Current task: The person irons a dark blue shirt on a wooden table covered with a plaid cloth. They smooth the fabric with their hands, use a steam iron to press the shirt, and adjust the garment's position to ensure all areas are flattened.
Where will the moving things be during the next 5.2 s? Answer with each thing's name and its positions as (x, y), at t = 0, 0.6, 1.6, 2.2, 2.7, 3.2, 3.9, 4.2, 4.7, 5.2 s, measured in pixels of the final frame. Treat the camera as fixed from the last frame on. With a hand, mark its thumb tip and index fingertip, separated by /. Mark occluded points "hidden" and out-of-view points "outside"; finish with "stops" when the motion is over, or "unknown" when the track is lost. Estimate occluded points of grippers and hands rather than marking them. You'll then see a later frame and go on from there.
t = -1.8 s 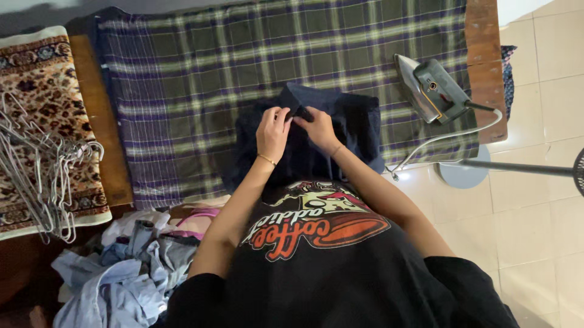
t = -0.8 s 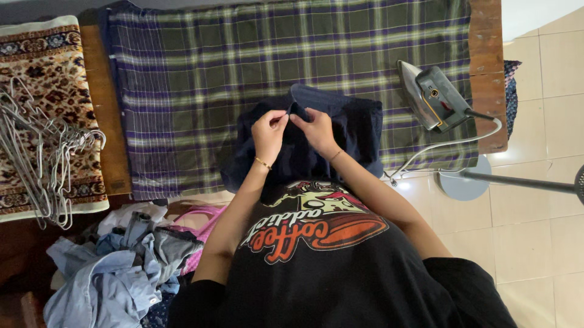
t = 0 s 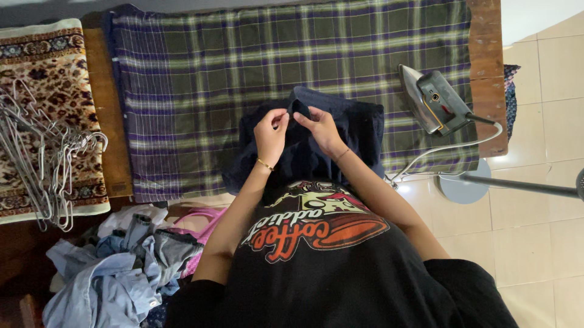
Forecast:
dark blue shirt: (306, 148) (304, 148) (307, 153) (310, 154) (310, 153) (312, 154) (326, 152) (307, 154) (315, 151) (311, 148)
left hand: (287, 114)/(284, 111) (283, 117)/(281, 117) (297, 125)/(292, 124) (299, 129)/(292, 126) (297, 129)/(292, 125) (300, 129)/(296, 127) (287, 119)/(283, 110) (338, 141)/(338, 143) (334, 137)/(339, 136) (351, 138)/(344, 135)
right hand: (297, 116)/(295, 114) (293, 118)/(292, 118) (298, 117)/(309, 126) (301, 120)/(303, 118) (301, 122)/(297, 124) (304, 124)/(303, 127) (373, 143)/(383, 138) (340, 151)/(340, 138) (368, 150)/(377, 133) (365, 135)/(367, 130)

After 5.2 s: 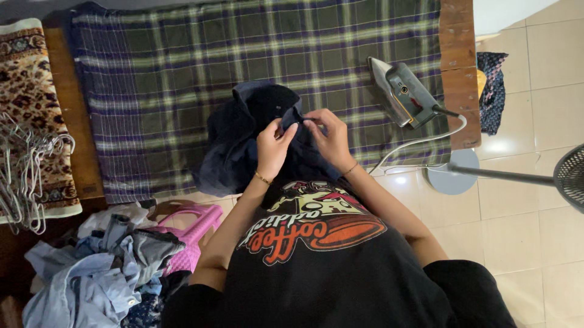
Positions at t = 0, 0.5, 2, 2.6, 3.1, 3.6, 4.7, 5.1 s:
left hand: (295, 126)/(290, 123) (296, 126)/(290, 124) (297, 121)/(295, 124) (299, 121)/(299, 125) (304, 119)/(292, 133) (303, 121)/(302, 127) (307, 130)/(304, 119) (307, 132)/(307, 118)
right hand: (306, 122)/(308, 117) (312, 119)/(308, 118) (303, 124)/(303, 119) (307, 123)/(307, 118) (311, 123)/(311, 117) (309, 125)/(310, 117) (318, 118)/(316, 115) (317, 120)/(314, 116)

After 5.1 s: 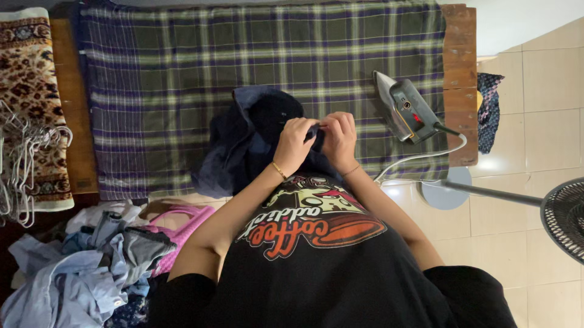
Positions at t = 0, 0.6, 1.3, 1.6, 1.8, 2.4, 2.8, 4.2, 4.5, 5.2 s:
dark blue shirt: (259, 141) (277, 147) (277, 142) (286, 146) (295, 140) outside outside outside outside outside
left hand: (314, 137)/(316, 123) (284, 123)/(284, 105) (246, 122)/(240, 123) (222, 141)/(217, 138) (177, 130)/(170, 128) outside outside outside outside outside
right hand: (325, 126)/(324, 121) (336, 133)/(337, 118) (318, 149)/(330, 140) (366, 137)/(370, 146) (444, 90)/(447, 75) outside outside outside outside outside

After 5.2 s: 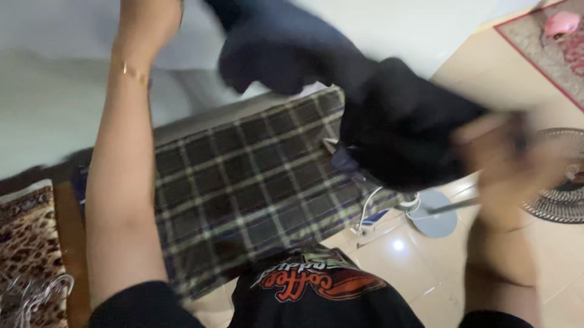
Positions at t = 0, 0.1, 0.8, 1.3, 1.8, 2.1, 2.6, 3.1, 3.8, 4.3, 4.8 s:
dark blue shirt: (365, 100) (301, 120) (291, 208) (288, 225) (294, 232) (296, 234) (282, 240) (297, 250) (311, 235) (300, 224) (292, 226)
left hand: (176, 23)/(190, 29) (179, 60)/(189, 66) (176, 170)/(182, 161) (226, 289)/(202, 280) (316, 317)/(321, 297) (317, 313)/(320, 304) outside (302, 327)/(300, 326) (267, 282)/(264, 284) (201, 326)/outside (208, 276)/(204, 286)
right hand: (432, 128)/(444, 114) (340, 198)/(343, 183) (234, 311)/(226, 294) (386, 249)/(394, 243) (397, 291)/(398, 290) (411, 281)/(416, 276) (377, 283)/(374, 280) (380, 312)/(367, 305) outside (358, 291)/(353, 287) (384, 235)/(391, 234)

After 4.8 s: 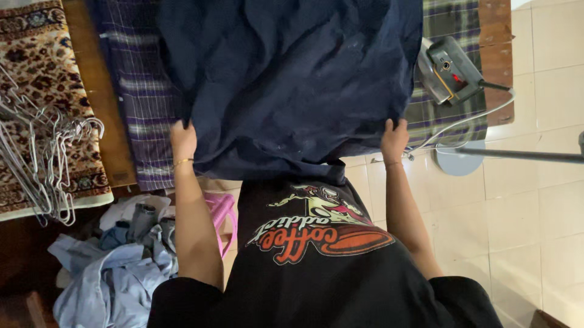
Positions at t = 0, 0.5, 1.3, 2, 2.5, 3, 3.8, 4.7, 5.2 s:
dark blue shirt: (292, 82) (292, 100) (285, 104) (296, 83) (286, 99) (284, 99) (286, 99) (288, 98) (285, 93)
left hand: (188, 114)/(183, 123) (178, 133)/(167, 132) (263, 194)/(268, 193) (299, 121)/(293, 95) (323, 115)/(320, 90) (351, 126)/(356, 84) (355, 130)/(356, 84) (347, 127)/(332, 87) (344, 118)/(346, 96)
right hand: (391, 118)/(399, 119) (406, 141)/(406, 146) (401, 136)/(406, 138) (305, 108)/(306, 86) (339, 114)/(348, 91) (354, 118)/(357, 101) (355, 122)/(349, 114) (355, 117)/(357, 93) (362, 97)/(360, 79)

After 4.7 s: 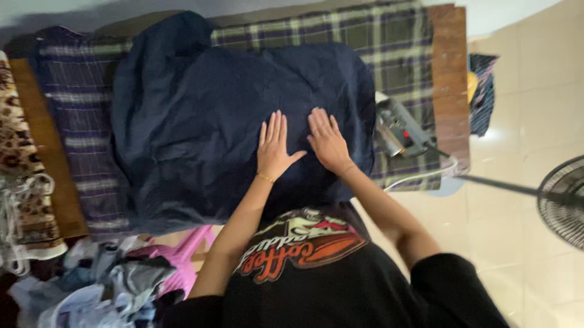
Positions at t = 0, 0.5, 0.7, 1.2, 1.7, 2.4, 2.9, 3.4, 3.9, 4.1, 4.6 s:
dark blue shirt: (242, 128) (239, 124) (239, 124) (238, 123) (248, 128) (242, 126) (247, 126) (263, 110) (261, 114) (250, 137) (253, 134)
grey clothes iron: (400, 127) (400, 127) (400, 127) (400, 127) (400, 127) (391, 120) (414, 103) stops
left hand: (304, 152)/(283, 115) (301, 143)/(299, 122) (300, 144)/(300, 125) (297, 143)/(300, 124) (241, 149)/(222, 131) (233, 150)/(214, 133) (162, 180)/(132, 184) (142, 170)/(144, 176) (184, 108)/(178, 97) (220, 67)/(221, 57) (233, 89)/(235, 92)
right hand: (310, 142)/(309, 119) (316, 122)/(310, 105) (315, 123)/(310, 105) (316, 122)/(311, 104) (314, 130)/(320, 108) (398, 111)/(407, 88) (375, 141)/(391, 131) (396, 143)/(399, 146) (376, 95)/(382, 87) (361, 60)/(364, 57) (333, 88)/(322, 82)

